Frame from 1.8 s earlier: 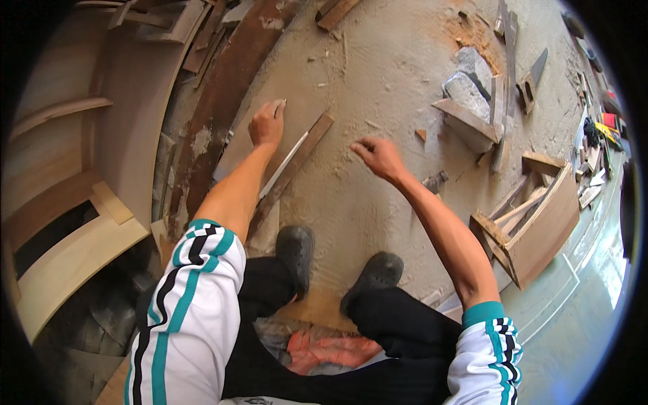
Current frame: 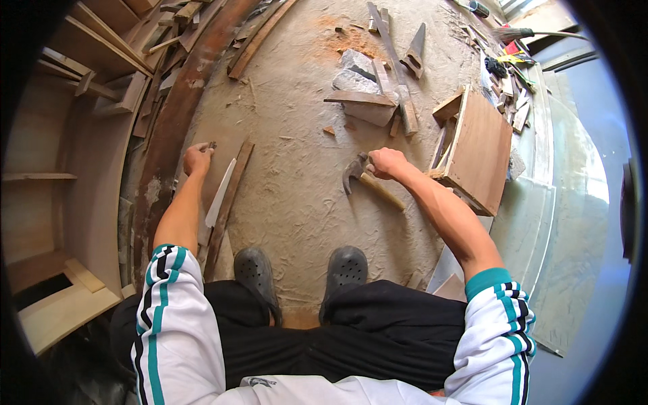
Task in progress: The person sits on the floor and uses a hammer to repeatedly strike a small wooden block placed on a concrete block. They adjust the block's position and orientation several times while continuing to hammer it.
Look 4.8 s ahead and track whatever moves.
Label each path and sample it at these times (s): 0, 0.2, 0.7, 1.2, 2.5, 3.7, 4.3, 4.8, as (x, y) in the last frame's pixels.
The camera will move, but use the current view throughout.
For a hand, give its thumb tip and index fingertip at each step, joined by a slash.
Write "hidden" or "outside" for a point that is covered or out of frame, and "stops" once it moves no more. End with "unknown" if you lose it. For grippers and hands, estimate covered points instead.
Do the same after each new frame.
small plywood stool: (473, 150) (473, 150) (473, 150) (465, 146) (316, 184) stops
L-shaped wooden piece: (372, 96) (372, 96) (372, 96) (372, 96) (372, 96) (372, 96) (360, 97) (377, 109)
claw hammer with wooden handle: (370, 182) (368, 180) (385, 186) stops
left hand: (210, 151)/(206, 144) (205, 151)/(203, 146) (208, 152)/(208, 150) (202, 109)/(199, 108) (259, 59)/(262, 57) (336, 71)/(335, 72) (304, 89)/(294, 86) (301, 85)/(291, 82)
right hand: (370, 168)/(376, 164) (365, 165)/(372, 160) (379, 131)/(388, 129) (495, 156)/(487, 172) (375, 163)/(368, 192) (386, 124)/(389, 147) (362, 102)/(390, 94) (372, 113)/(382, 114)

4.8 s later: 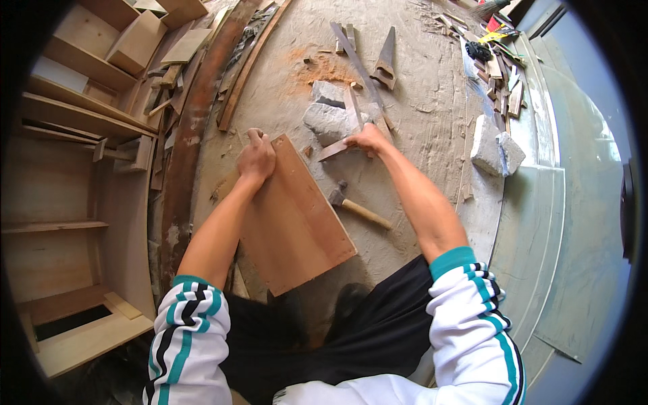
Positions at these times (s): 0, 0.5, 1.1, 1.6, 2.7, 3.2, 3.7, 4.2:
small plywood stool: (294, 215) (294, 215) (294, 215) (294, 215) (294, 215) (285, 218) (417, 98) (450, 90)
L-shaped wooden piece: (349, 137) (312, 164) (279, 189) (278, 193) (282, 189) (222, 128) (244, 89) (264, 118)
left hand: (266, 137)/(258, 136) (228, 143)/(225, 144) (247, 195)/(247, 193) (266, 197)/(260, 194) (269, 196)/(262, 193) (199, 149)/(196, 147) (222, 102)/(221, 105) (252, 121)/(247, 126)
right hand: (344, 142)/(357, 140) (318, 189)/(327, 171) (294, 207)/(292, 190) (305, 206)/(296, 190) (306, 204)/(298, 180) (301, 197)/(330, 215) (472, 72)/(478, 113) (488, 80)/(479, 98)

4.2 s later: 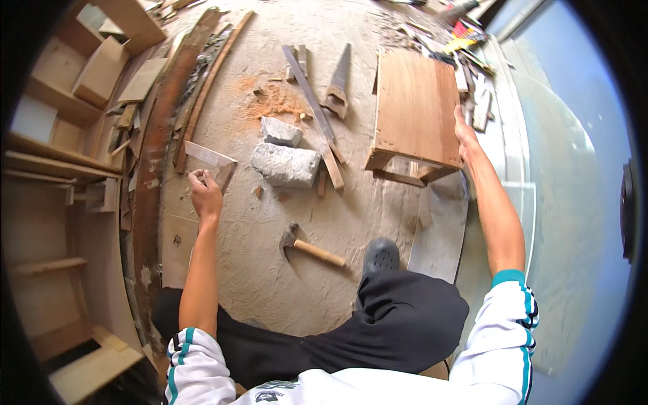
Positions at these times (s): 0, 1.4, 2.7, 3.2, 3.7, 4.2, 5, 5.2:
small plywood stool: (415, 116) (401, 97) stops
L-shaped wooden piece: (220, 164) (255, 98) (215, 195) (223, 206) (222, 187) (232, 154) (272, 140) (282, 137)
rectangular concrete block: (286, 165) (290, 165) (285, 131) stops
angular concrete chunk: (280, 132) (294, 133) (272, 110) stops
small triangular wood offcut: (257, 191) (257, 191) (257, 191) (264, 195) hidden hidden (236, 167) (236, 167)
left hand: (207, 170)/(204, 173) (249, 108)/(246, 114) (214, 206)/(214, 212) (222, 216)/(222, 221) (219, 197)/(219, 202) (230, 165)/(229, 169) (270, 150)/(264, 152) (275, 145)/(270, 146)
right hand: (458, 104)/(449, 121) (308, 189)/(300, 154) (294, 201)/(288, 199) (272, 192)/(261, 192) (266, 191)/(259, 188) (246, 146)/(245, 145) (288, 143)/(288, 141) (293, 142)/(293, 143)

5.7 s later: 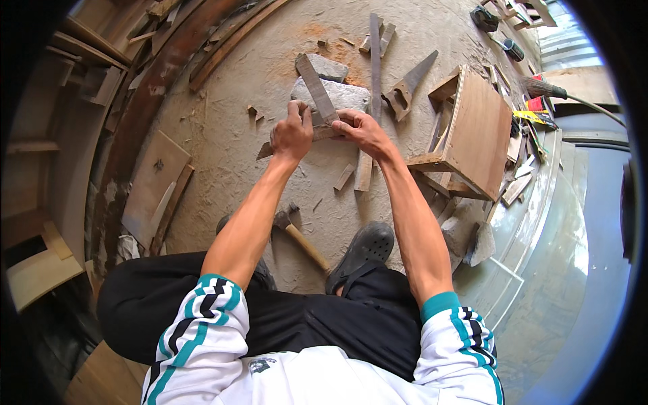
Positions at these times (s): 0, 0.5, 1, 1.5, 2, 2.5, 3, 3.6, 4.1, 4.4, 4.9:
L-shaped wooden piece: (322, 109) (323, 98) (340, 126) (331, 125) (336, 136) (321, 137) (325, 133) (336, 122) stops
claw hammer with wooden handle: (297, 236) (297, 236) (297, 236) (297, 236) (297, 236) (297, 236) (297, 236) (297, 236) (297, 236) (297, 236) (302, 216)
left hand: (308, 110)/(301, 106) (307, 98)/(298, 96) (302, 113)/(296, 114) (303, 123)/(297, 127) (312, 129)/(309, 131) (307, 131)/(309, 133) (307, 123)/(305, 125) (323, 116)/(318, 117) (320, 85)/(316, 87) (303, 88)/(299, 87) (339, 82)/(339, 81)
right hand: (333, 124)/(327, 118) (334, 124)/(330, 108) (339, 117)/(331, 102) (347, 135)/(343, 127) (339, 148)/(337, 138) (318, 154)/(322, 138) (315, 132)/(315, 138) (337, 107)/(329, 118) (345, 157)/(345, 165) (298, 231)/(313, 224) (315, 225)/(318, 216)

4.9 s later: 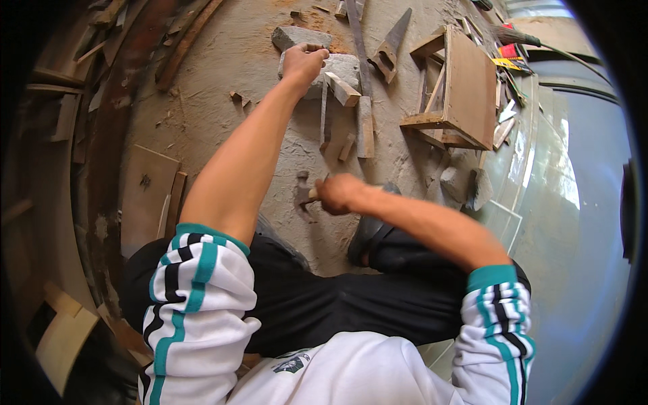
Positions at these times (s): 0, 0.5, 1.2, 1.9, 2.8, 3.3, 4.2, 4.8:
claw hammer with wooden handle: (314, 194) (438, 123) (367, 56) (356, 68) (349, 69) (361, 70) (363, 63) (365, 53)
left hand: (327, 52)/(325, 51) (339, 42)/(334, 40) (322, 55)/(319, 56) (326, 72)/(322, 74) (321, 75)/(319, 77) (324, 71)/(322, 75) stops
right hand: (328, 200)/(326, 190) (445, 145)/(454, 139) (353, 63)/(356, 71) (338, 79)/(340, 74) (334, 81)/(336, 74) (346, 76)/(344, 77) (350, 72)/(349, 72) (354, 61)/(355, 63)

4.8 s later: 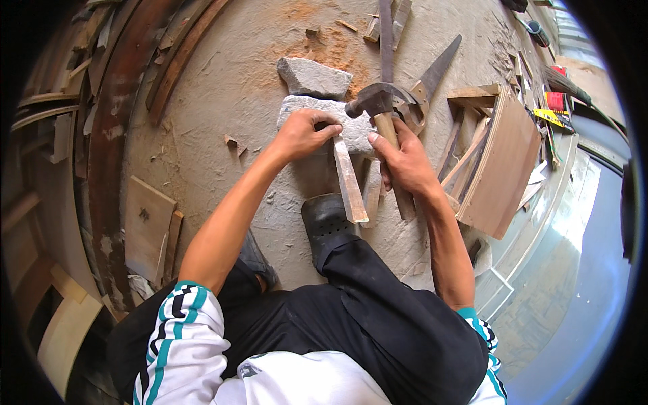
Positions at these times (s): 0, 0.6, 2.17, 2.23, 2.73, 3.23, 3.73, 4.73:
L-shaped wooden piece: (348, 177) (351, 180) (360, 182) (362, 181) (351, 179) (355, 163) (356, 177) (350, 177)
claw hammer with wooden handle: (387, 132) (390, 120) (388, 137) (388, 142) (380, 166) (379, 155) (376, 153) (386, 131)
left hand: (341, 130)/(337, 125) (341, 132)/(339, 127) (341, 136)/(338, 130) (343, 135)/(341, 129) (344, 130)/(343, 124) (351, 119)/(349, 113) (348, 122)/(347, 117) (343, 129)/(341, 121)
right hand: (372, 136)/(375, 127) (370, 126)/(376, 125) (372, 139)/(378, 148) (372, 143)/(378, 152) (347, 181)/(362, 175) (348, 172)/(362, 165) (358, 159)/(374, 157) (375, 132)/(381, 133)

